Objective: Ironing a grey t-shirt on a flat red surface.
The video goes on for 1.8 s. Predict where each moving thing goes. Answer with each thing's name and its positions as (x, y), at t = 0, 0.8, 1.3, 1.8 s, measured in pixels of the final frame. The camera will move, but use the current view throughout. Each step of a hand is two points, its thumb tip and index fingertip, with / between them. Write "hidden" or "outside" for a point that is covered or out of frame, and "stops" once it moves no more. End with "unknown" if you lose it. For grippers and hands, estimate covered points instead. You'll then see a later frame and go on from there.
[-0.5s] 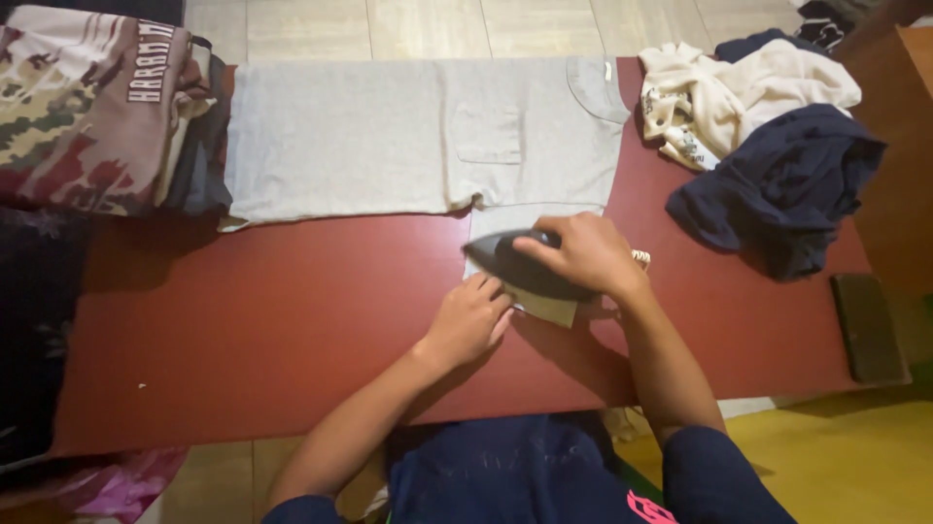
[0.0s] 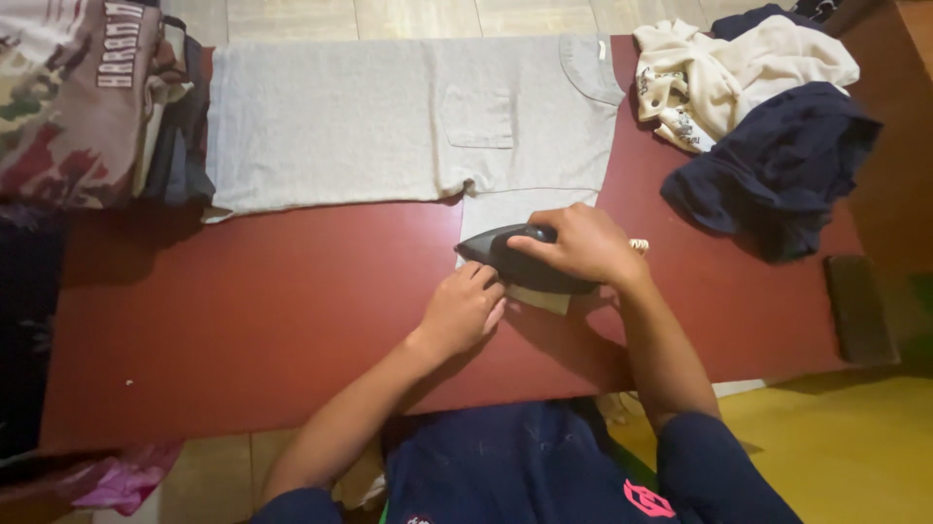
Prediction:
black clothes iron: (526, 258) (519, 235) (521, 239) (532, 244)
right hand: (513, 238)/(532, 235) (508, 213)/(529, 210) (512, 214)/(531, 214) (516, 225)/(534, 221)

